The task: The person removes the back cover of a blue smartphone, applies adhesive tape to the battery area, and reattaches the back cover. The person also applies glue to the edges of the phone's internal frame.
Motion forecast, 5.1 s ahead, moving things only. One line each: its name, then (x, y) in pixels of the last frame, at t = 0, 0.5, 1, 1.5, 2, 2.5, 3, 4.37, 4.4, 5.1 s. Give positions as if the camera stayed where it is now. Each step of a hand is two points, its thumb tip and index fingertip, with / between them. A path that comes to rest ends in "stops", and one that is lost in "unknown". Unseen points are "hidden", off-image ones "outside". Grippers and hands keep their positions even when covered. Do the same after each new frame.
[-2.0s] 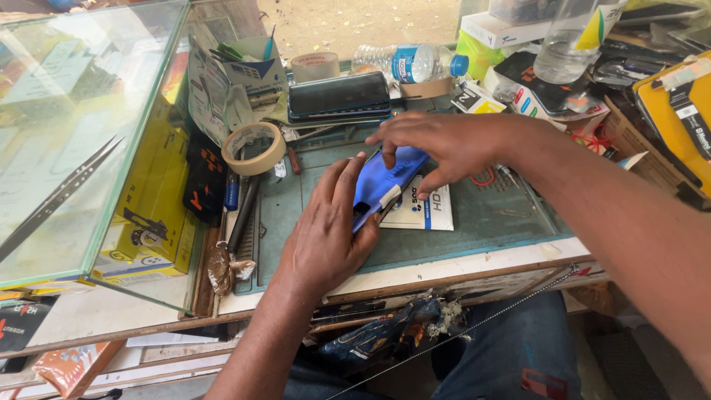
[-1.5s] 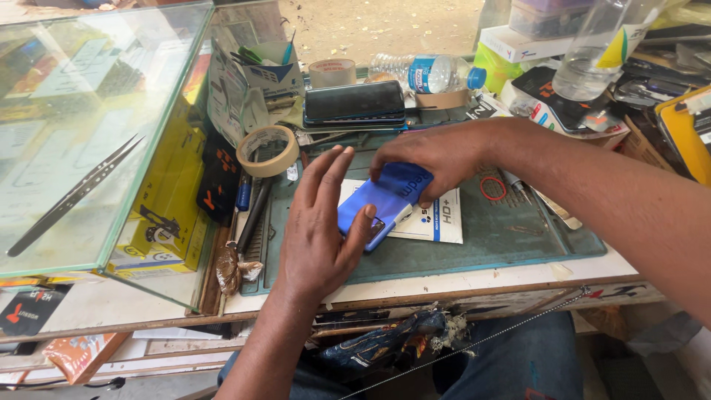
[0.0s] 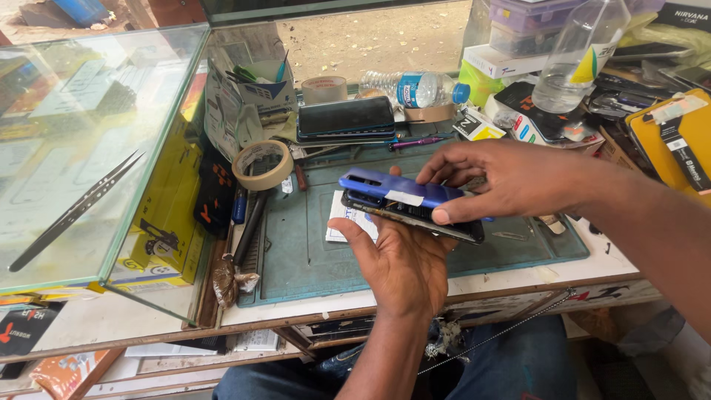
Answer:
blue phone back cover: (404, 191) (409, 189) (411, 191) (409, 196) (408, 196) (409, 202) (409, 188) (376, 187) (377, 187) (369, 195)
black phone body: (409, 216) (411, 216) (411, 216) (408, 212) (407, 213) (408, 218) (408, 219) (397, 225) (398, 225) (386, 229)
left hand: (329, 226)/(401, 167) (429, 209)/(392, 168) (426, 207)/(397, 169) (353, 214)/(386, 176) (342, 213)/(401, 172) (338, 216)/(399, 173) (335, 216)/(405, 176) (374, 219)/(383, 204) (374, 220)/(383, 206) (337, 233)/(344, 214)
right hand: (437, 218)/(417, 180) (432, 222)/(420, 184) (437, 226)/(428, 185) (430, 238)/(419, 183) (439, 242)/(409, 189) (442, 255)/(410, 192) (440, 231)/(414, 179) (408, 219)/(379, 171) (408, 219)/(379, 171) (400, 223)/(375, 182)

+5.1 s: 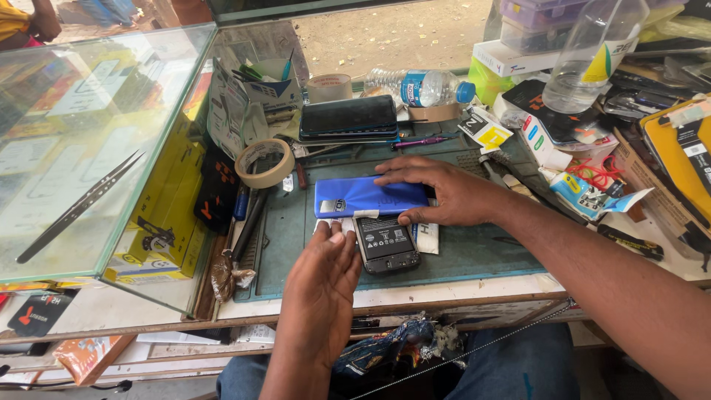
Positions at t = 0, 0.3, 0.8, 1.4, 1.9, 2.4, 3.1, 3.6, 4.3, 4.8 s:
blue phone back cover: (371, 197) (369, 196) (374, 187) (370, 177) stops
blue and white glue tube: (591, 197) (591, 197) (591, 197) (591, 197) (591, 197) (591, 197) (591, 197) (591, 197) (591, 197) (563, 185)
left hand: (333, 236)/(343, 216) (358, 269)/(332, 211) (378, 246)/(403, 166) (379, 257)/(418, 161) (377, 260)/(417, 157) (382, 260)/(418, 151) (382, 260)/(418, 150) (383, 257)/(417, 146) stops
right hand: (401, 227)/(377, 184) (403, 223)/(374, 190) (420, 254)/(434, 242) (415, 254)/(427, 240) (424, 256)/(429, 247) (415, 253)/(426, 243) (413, 250)/(429, 247) (480, 200)/(488, 193) (582, 169)/(586, 151) (551, 162)/(561, 160)

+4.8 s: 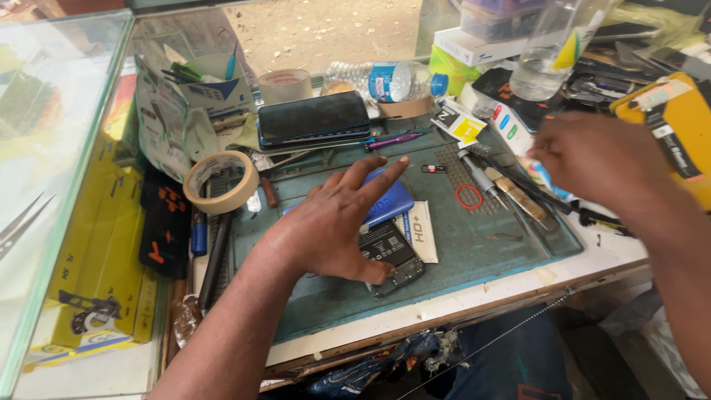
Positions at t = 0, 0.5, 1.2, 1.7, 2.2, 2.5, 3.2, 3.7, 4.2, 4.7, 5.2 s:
blue and white glue tube: (544, 176) (510, 173) (476, 180) (437, 192) (403, 175) (400, 170) (453, 194) (449, 259) (443, 269) (437, 274) (443, 265)
small white glue cap: hidden (557, 149) (521, 162) (472, 169) (462, 152) (504, 171) (498, 190) (494, 206) stops
left hand: (379, 277)/(402, 153) (384, 268)/(396, 152) (380, 281)/(401, 163) (424, 278)/(425, 181) (392, 170)/(397, 182) (386, 166)/(377, 172) (412, 244)/(407, 180) (389, 285)/(397, 154) (385, 288)/(401, 152) (387, 283)/(405, 153) (392, 285)/(413, 155)
right hand: (534, 154)/(542, 150) (564, 142)/(566, 142) (526, 158)/(517, 153) (472, 163)/(465, 162) (448, 166)/(451, 163) (499, 183)/(504, 164) (463, 199)/(459, 177) (458, 265)/(446, 237) (444, 277)/(439, 252) (440, 279)/(437, 253) (450, 270)/(441, 241)

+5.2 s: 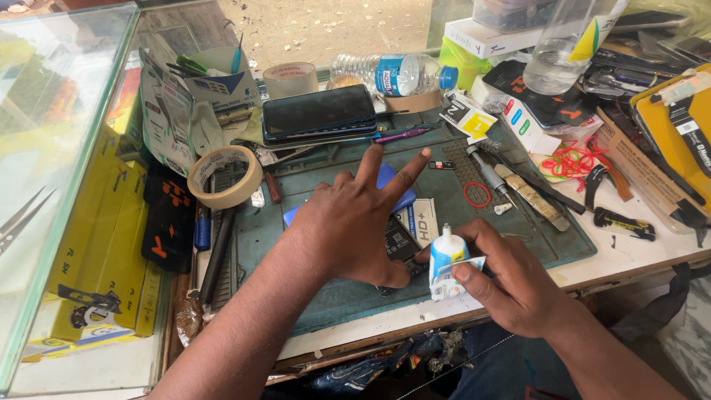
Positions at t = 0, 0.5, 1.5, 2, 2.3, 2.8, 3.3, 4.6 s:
blue and white glue tube: (450, 264) (489, 232) (477, 208) (477, 208) (477, 208) (481, 227) (509, 254) (434, 282)
left hand: (397, 283)/(420, 151) (393, 285)/(412, 145) (392, 279)/(404, 145) (401, 274)/(402, 138) (403, 267)/(401, 135) (400, 264)/(398, 134) (402, 261)/(399, 131) (404, 270)/(394, 136)
right hand: (457, 270)/(448, 239) (491, 236)/(485, 228) (440, 266)/(444, 264) (429, 252)/(451, 258) (501, 226)/(519, 203) (477, 252)/(504, 216) (510, 270)/(506, 243) (466, 296)/(421, 258)

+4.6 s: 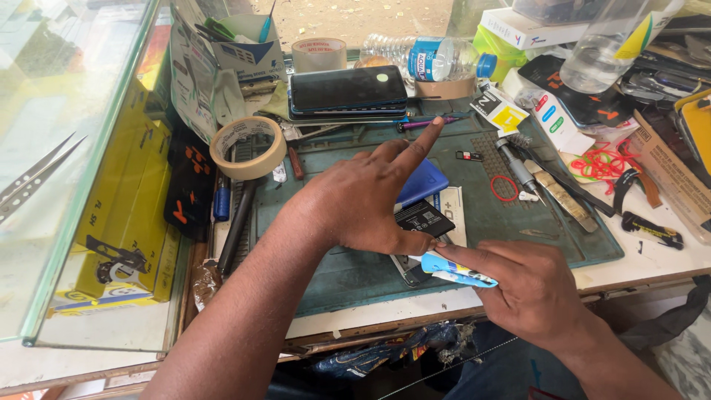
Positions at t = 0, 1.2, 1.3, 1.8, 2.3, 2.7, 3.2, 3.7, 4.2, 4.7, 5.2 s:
blue and white glue tube: (455, 269) (450, 274) (452, 273) (490, 254) (490, 244) (483, 247) (477, 240) (491, 246) (540, 228) (541, 228) (606, 201)
left hand: (428, 253)/(430, 117) (433, 256)/(431, 115) (432, 254)/(429, 118) (425, 251)/(429, 115) (427, 250)/(431, 116) (426, 249)/(430, 114) (428, 247)/(431, 114) (430, 248)/(432, 112) (422, 266)/(439, 131) (423, 259)/(439, 124) (445, 229)/(444, 111)
right hand: (486, 285)/(446, 243) (487, 283)/(442, 251) (489, 283)/(443, 250) (495, 264)/(479, 232) (494, 253)/(484, 227) (499, 260)/(480, 225) (489, 250)/(471, 218) (494, 258)/(491, 230) (535, 236)/(531, 222) (537, 237)/(532, 223) (589, 221)/(594, 204)

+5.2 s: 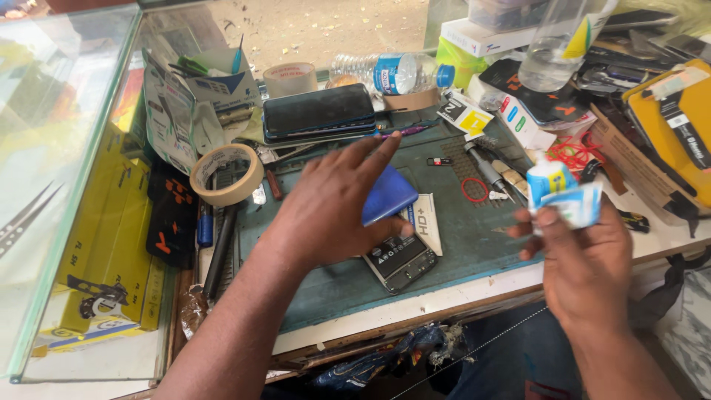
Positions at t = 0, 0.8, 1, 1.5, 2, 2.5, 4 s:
blue and white glue tube: (559, 194) (409, 283) (413, 283) (416, 285) (418, 282) (419, 283) (423, 292)
small white glue cap: (499, 196) (497, 193) (496, 195) (475, 263) (466, 267) (468, 265) (444, 285)
left hand: (412, 235)/(397, 126) (411, 287)/(416, 266) (435, 293)/(416, 268) (447, 290)/(423, 257) (447, 291)/(423, 256) (449, 290)/(425, 257) (447, 302)/(431, 268)
right hand: (546, 214)/(549, 198) (513, 210)/(508, 189) (502, 201)/(502, 187) (482, 272)/(479, 257) (476, 273)/(471, 258) (478, 273)/(474, 258) (447, 282)/(445, 273)

